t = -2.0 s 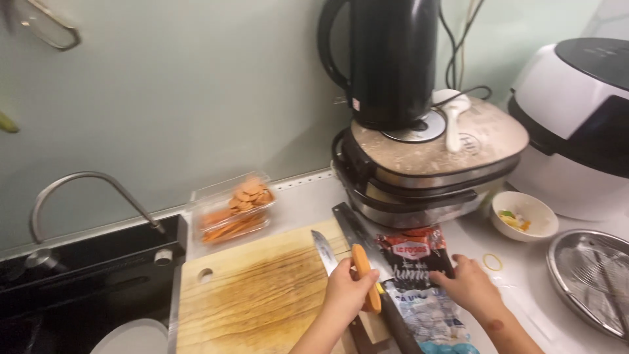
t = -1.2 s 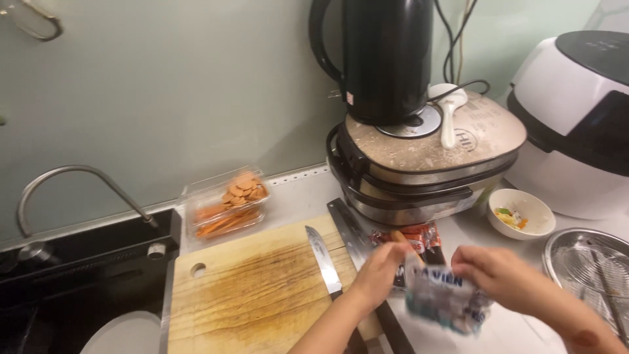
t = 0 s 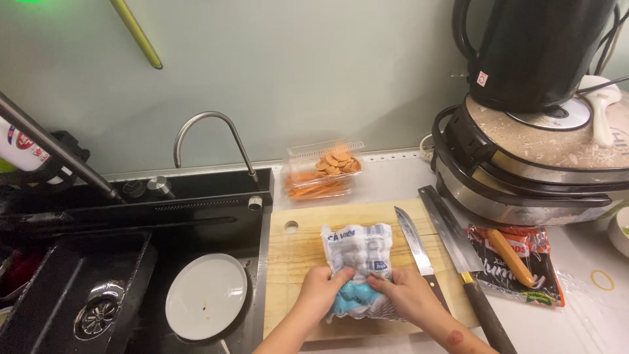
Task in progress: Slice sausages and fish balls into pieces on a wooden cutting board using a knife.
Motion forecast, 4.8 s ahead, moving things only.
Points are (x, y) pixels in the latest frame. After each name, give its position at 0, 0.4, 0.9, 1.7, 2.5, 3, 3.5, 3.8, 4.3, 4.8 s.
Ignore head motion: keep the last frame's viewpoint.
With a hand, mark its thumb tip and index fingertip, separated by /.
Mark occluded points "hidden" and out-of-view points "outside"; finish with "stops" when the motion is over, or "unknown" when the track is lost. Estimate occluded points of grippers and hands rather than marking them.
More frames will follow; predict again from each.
white and blue fish ball bag: (362, 270) (359, 280) (361, 279) (399, 303) (428, 294) (515, 273) (559, 270) (541, 271) stops
pointed knife with brown handle: (426, 269) (426, 269) (426, 269) (426, 269) (426, 269) (426, 269) (426, 269) (429, 259) (438, 250) (363, 245)
pale fish ball: hidden hidden hidden (354, 237) (354, 237) (354, 237) (365, 225) (367, 225) stops
pale fish ball: hidden hidden hidden (368, 242) (368, 242) (368, 242) (377, 227) (381, 227) (387, 226) (387, 226)
pale fish ball: hidden hidden hidden hidden hidden (364, 249) (379, 237) (383, 237) (389, 237) (389, 237)
pale fish ball: hidden hidden hidden hidden hidden (378, 255) (393, 240) (397, 239) (402, 238) (402, 238)
pale fish ball: hidden hidden hidden hidden hidden (365, 263) (384, 249) (390, 250) (400, 251) (400, 251)
pale fish ball: hidden hidden hidden hidden hidden (379, 272) (399, 256) (404, 259) (412, 262) (412, 262)
pale fish ball: hidden hidden hidden hidden (392, 257) (392, 257) (412, 253) (418, 252) (427, 249) (437, 246)
left hand: (352, 272)/(350, 281) (355, 284)/(356, 280) (357, 274)/(364, 281) (373, 277)/(385, 281) (388, 264)/(405, 276) (372, 274)/(368, 274) (394, 263)/(376, 224) (409, 247)/(394, 215) (362, 243)/(362, 229) (335, 246)/(329, 232)
right hand: (370, 280)/(367, 285) (365, 277)/(365, 293) (367, 271)/(376, 291) (388, 279)/(392, 278) (407, 272)/(415, 265) (498, 248)/(505, 253) (474, 268)/(495, 240) (430, 292)/(442, 256) (439, 276)/(443, 256) (372, 267)/(361, 253)

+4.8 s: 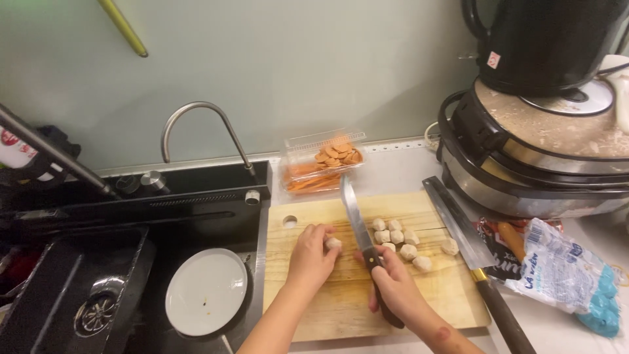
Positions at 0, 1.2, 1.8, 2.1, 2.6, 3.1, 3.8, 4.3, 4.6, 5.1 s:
pointed knife with brown handle: (368, 249) (345, 283) (359, 299) (355, 301) (347, 291) (376, 291) (376, 288) (364, 279) (381, 296) (405, 270)
pale fish ball: (334, 244) (331, 249) (325, 256) (323, 254) (321, 253) (339, 248) (343, 245) (341, 246) (343, 244) (325, 247)
left hand: (338, 247)/(331, 233) (330, 251)/(324, 253) (324, 249)/(314, 258) (324, 252)/(313, 261) (325, 254)/(317, 262) (336, 248)/(330, 247) (343, 247)/(334, 248) (344, 247)/(334, 248) (339, 243)/(331, 245) (357, 255)/(351, 246)
right hand: (377, 270)/(365, 254) (356, 292)/(371, 292) (369, 300)/(385, 310) (364, 305)/(379, 309) (354, 295)/(367, 302) (383, 298)/(399, 297) (380, 297)/(395, 298) (370, 287)/(384, 291) (387, 304)/(400, 306) (409, 275)/(423, 292)

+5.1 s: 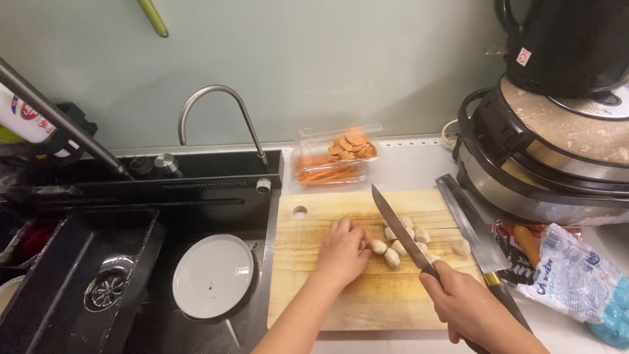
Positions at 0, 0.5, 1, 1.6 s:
pointed knife with brown handle: (427, 267) (423, 263) (393, 277) (379, 277)
pale fish ball: (334, 241) (315, 243) hidden hidden
pale fish ball: (378, 247) (378, 247) (355, 241) (355, 240)
left hand: (367, 251)/(361, 242) (377, 259)/(374, 236) (352, 241)/(350, 240) (355, 242)/(347, 244)
right hand: (421, 275)/(434, 293) (417, 271)/(429, 287) (388, 285)/(403, 297) (377, 287)/(391, 288)

